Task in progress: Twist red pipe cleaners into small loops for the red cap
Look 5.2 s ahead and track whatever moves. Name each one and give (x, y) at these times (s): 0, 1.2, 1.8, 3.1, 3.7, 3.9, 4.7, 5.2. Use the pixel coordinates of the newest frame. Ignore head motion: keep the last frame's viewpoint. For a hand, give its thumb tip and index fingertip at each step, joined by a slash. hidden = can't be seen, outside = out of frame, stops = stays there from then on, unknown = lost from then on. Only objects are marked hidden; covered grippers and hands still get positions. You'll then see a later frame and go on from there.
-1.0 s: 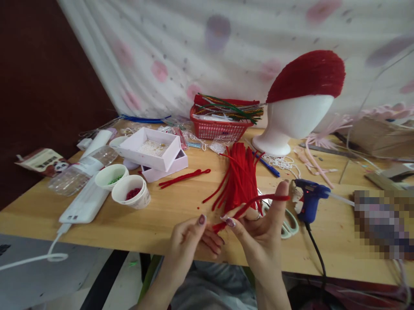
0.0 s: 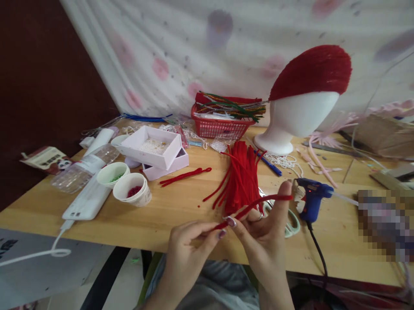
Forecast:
red looped pipe cleaner: (252, 205) (239, 212) (239, 219) (244, 218) (248, 231) (246, 221) (239, 230) (244, 234)
left hand: (219, 225)/(224, 229) (212, 243)/(220, 269) (205, 249)/(204, 265) (234, 231)/(246, 254) (230, 246)/(244, 260) (226, 240)/(241, 254) (213, 224)/(223, 225) (249, 261)/(246, 264)
right hand: (231, 215)/(285, 185) (223, 228)/(269, 183) (325, 224)/(258, 183) (251, 206)/(258, 186) (255, 215)/(262, 188) (280, 208)/(263, 186) (290, 203)/(266, 210) (286, 202)/(264, 205)

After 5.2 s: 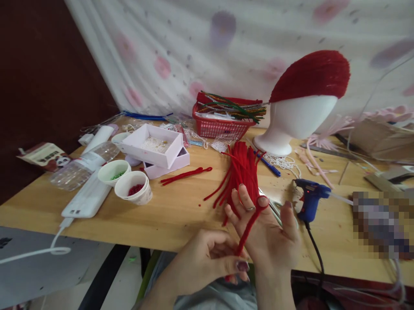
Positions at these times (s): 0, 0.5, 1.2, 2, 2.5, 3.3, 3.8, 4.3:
red looped pipe cleaner: (246, 232) (235, 227) (227, 230) (191, 169) (207, 149) (235, 188) (231, 204) (232, 210)
left hand: (252, 258)/(247, 262) (248, 251)/(240, 235) (235, 232)/(226, 226) unknown
right hand: (287, 202)/(266, 204) (277, 205)/(237, 205) (252, 238)/(238, 233) (274, 204)/(266, 202) (268, 206)/(263, 202) (258, 199)/(256, 195) (242, 205)/(238, 211) (247, 205)/(244, 213)

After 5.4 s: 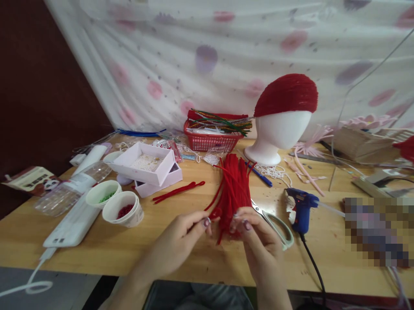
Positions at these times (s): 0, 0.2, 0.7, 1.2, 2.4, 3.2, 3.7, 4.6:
red looped pipe cleaner: (204, 221) (187, 188) (188, 182) (187, 184) (206, 259) (226, 236) (213, 237) (203, 245)
red looped pipe cleaner: (175, 191) (176, 191) (181, 189) (185, 187) (214, 266) (230, 248) (213, 240) (201, 249)
left hand: (209, 219)/(215, 231) (182, 191)/(190, 194) (182, 183)/(189, 188) (183, 186)/(191, 182) (234, 240)/(234, 246) (233, 241)/(232, 253) (216, 231)/(221, 244) (211, 238)/(215, 255)
right hand: (245, 224)/(239, 224) (279, 237)/(272, 238) (253, 200)/(248, 194) (250, 203)/(246, 205) (232, 218)/(234, 244) (228, 228)/(235, 253) (220, 220)/(230, 244) (214, 221)/(224, 244)

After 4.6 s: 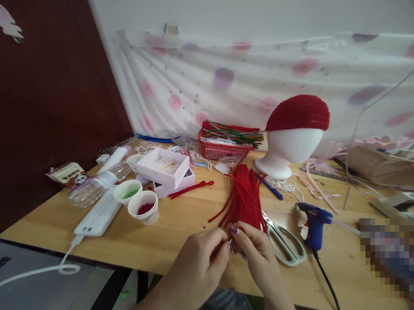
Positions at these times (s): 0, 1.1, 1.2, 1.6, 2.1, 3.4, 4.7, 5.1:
red looped pipe cleaner: (220, 245) (199, 185) (193, 188) (189, 190) stops
red looped pipe cleaner: (219, 248) (200, 187) (195, 190) (188, 194) stops
long red pipe cleaner: hidden hidden hidden (265, 224) (235, 206) (291, 221) (284, 237) (285, 238)
left hand: (226, 241)/(230, 257) (195, 189)/(198, 187) (190, 196)/(194, 198) (202, 207)/(211, 196) (204, 219)/(210, 231) (239, 245)/(235, 241) (220, 235)/(220, 237) (222, 242)/(220, 233)
right hand: (230, 224)/(238, 248) (271, 208)/(267, 211) (261, 206)/(260, 205) (269, 213)/(267, 220) (258, 222)/(254, 223) (258, 215)/(252, 230) (230, 231)/(236, 242) (231, 234)/(236, 246)

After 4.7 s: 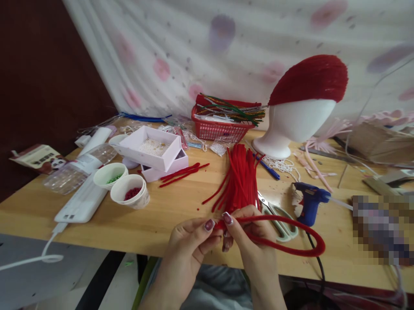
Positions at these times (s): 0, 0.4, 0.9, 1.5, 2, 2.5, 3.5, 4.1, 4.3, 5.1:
long red pipe cleaner: (285, 222) (286, 223) (285, 219) (285, 231) (280, 241) (278, 262) (272, 220) (254, 210) (258, 226) (260, 225)
left hand: (213, 220)/(213, 221) (215, 228)/(213, 217) (217, 239)/(220, 241) (210, 240)/(213, 254) (216, 227)/(213, 232) (213, 233)/(212, 232) (216, 253)/(213, 258) (210, 240)/(204, 263) (215, 247)/(208, 271) (215, 228)/(216, 248)
right hand: (224, 216)/(230, 226) (225, 219)/(231, 231) (226, 224)/(232, 236) (220, 238)/(228, 246) (222, 226)/(225, 234) (220, 227)/(223, 234) (217, 236)/(223, 241) (277, 211)/(267, 222) (308, 209)/(292, 197) (301, 216)/(314, 210)

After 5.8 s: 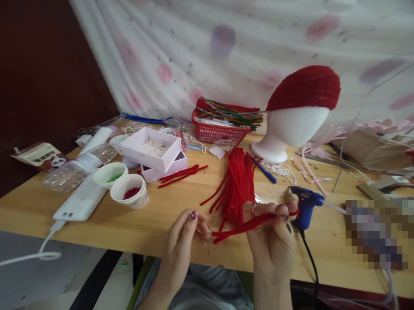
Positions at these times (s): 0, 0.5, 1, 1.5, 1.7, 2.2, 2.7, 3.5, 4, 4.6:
long red pipe cleaner: (254, 224) (215, 231) (219, 209) (218, 200) (219, 202) (218, 208) (211, 215) (207, 234) (218, 263) (216, 214)
left hand: (198, 212)/(205, 220) (234, 218)/(232, 218) (224, 209)/(225, 210) (208, 205)/(216, 201) (212, 207)/(220, 201) (221, 209)/(221, 220) (227, 222)/(220, 221) (226, 224)/(224, 223) (229, 241)/(225, 236) (213, 215)/(219, 215)
right hand: (280, 214)/(294, 204) (233, 218)/(234, 202) (251, 215)/(227, 198) (269, 251)/(223, 196) (213, 238)/(215, 187) (221, 211)/(216, 189) (230, 245)/(214, 203) (272, 248)/(232, 204) (281, 250)/(236, 225) (294, 266)/(226, 196)

